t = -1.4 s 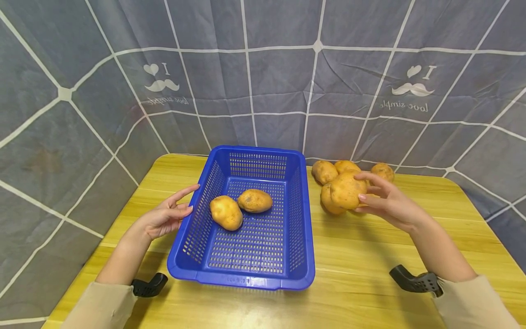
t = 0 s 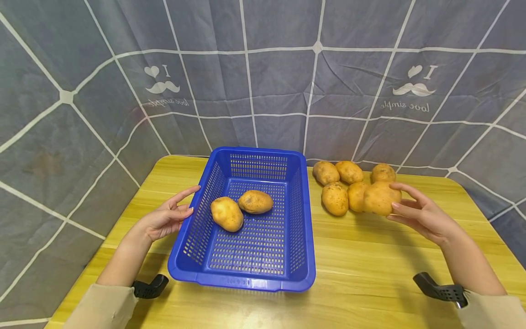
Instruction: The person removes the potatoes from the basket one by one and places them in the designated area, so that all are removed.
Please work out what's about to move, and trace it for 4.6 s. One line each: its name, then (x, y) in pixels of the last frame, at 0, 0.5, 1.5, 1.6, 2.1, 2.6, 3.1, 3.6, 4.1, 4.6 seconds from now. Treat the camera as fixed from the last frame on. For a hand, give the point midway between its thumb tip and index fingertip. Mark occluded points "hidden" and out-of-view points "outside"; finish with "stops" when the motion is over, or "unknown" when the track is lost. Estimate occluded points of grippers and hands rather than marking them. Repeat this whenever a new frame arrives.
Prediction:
round yellow potato: (382, 198) (391, 200) (391, 204) (390, 203) (389, 201) stops
right hand: (391, 197) (399, 199) (397, 204) (397, 203) (396, 200) (412, 199) (407, 191) (382, 186) (355, 181) (326, 176)

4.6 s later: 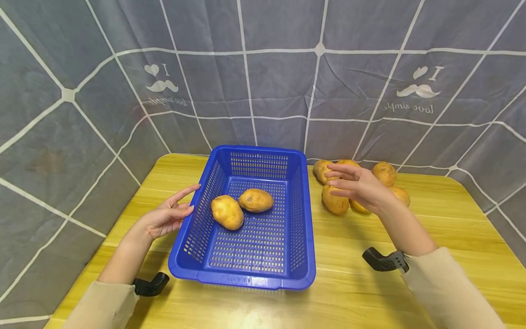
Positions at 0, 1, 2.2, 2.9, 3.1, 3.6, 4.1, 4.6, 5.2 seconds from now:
right hand: (326, 175) (281, 166) (255, 182) (253, 195) (252, 197) (253, 198) (253, 196) (249, 193) (249, 193)

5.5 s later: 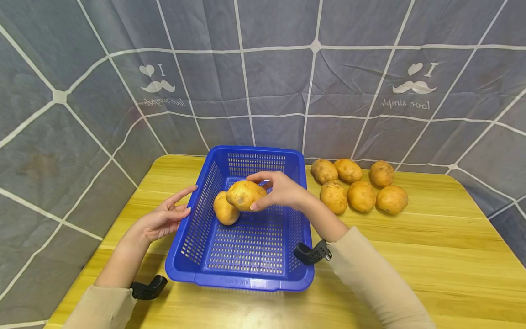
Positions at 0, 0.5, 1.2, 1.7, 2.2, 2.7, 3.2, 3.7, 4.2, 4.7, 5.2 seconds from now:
oblong brownish potato: (247, 196) (252, 200) (271, 205) (286, 207) (302, 209) (315, 210) (329, 213) (341, 222) (343, 227) stops
right hand: (246, 195) (251, 198) (270, 203) (286, 206) (303, 206) (317, 207) (329, 209) (340, 219) (342, 224) stops

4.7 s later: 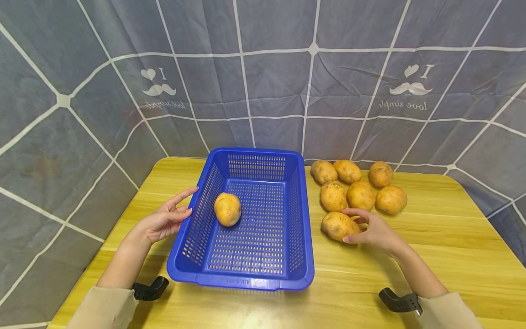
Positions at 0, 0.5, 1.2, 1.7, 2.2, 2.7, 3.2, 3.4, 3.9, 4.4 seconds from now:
right hand: (340, 226) (340, 225) (344, 217) (344, 205) (333, 199) (313, 192) (291, 188) (282, 186) (259, 184) (236, 191)

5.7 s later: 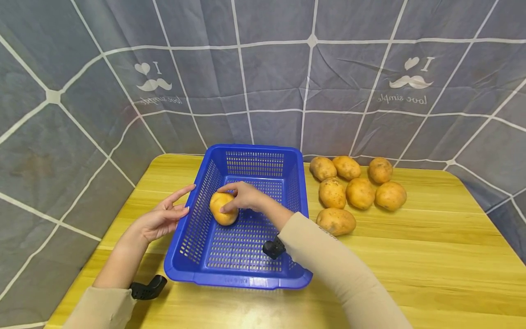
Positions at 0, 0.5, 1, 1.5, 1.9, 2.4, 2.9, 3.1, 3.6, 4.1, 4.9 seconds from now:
bright yellow potato: (224, 208) (223, 213) (224, 217) (225, 214) (229, 215) (231, 218) (238, 215) (244, 214) (264, 209) (284, 205) (310, 207)
right hand: (215, 203) (213, 210) (214, 215) (216, 211) (220, 213) (222, 216) (230, 213) (236, 211) (257, 205) (278, 201) (305, 201)

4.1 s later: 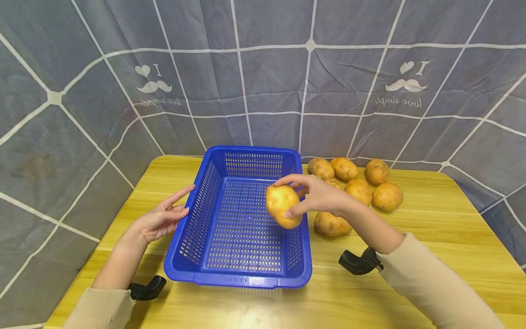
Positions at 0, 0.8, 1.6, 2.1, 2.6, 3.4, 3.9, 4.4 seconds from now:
bright yellow potato: (284, 206) (309, 207) (330, 210) (345, 214) (356, 216) (372, 222) (371, 226) hidden
right hand: (277, 201) (304, 202) (325, 205) (342, 209) (353, 210) (368, 216) (369, 221) unknown

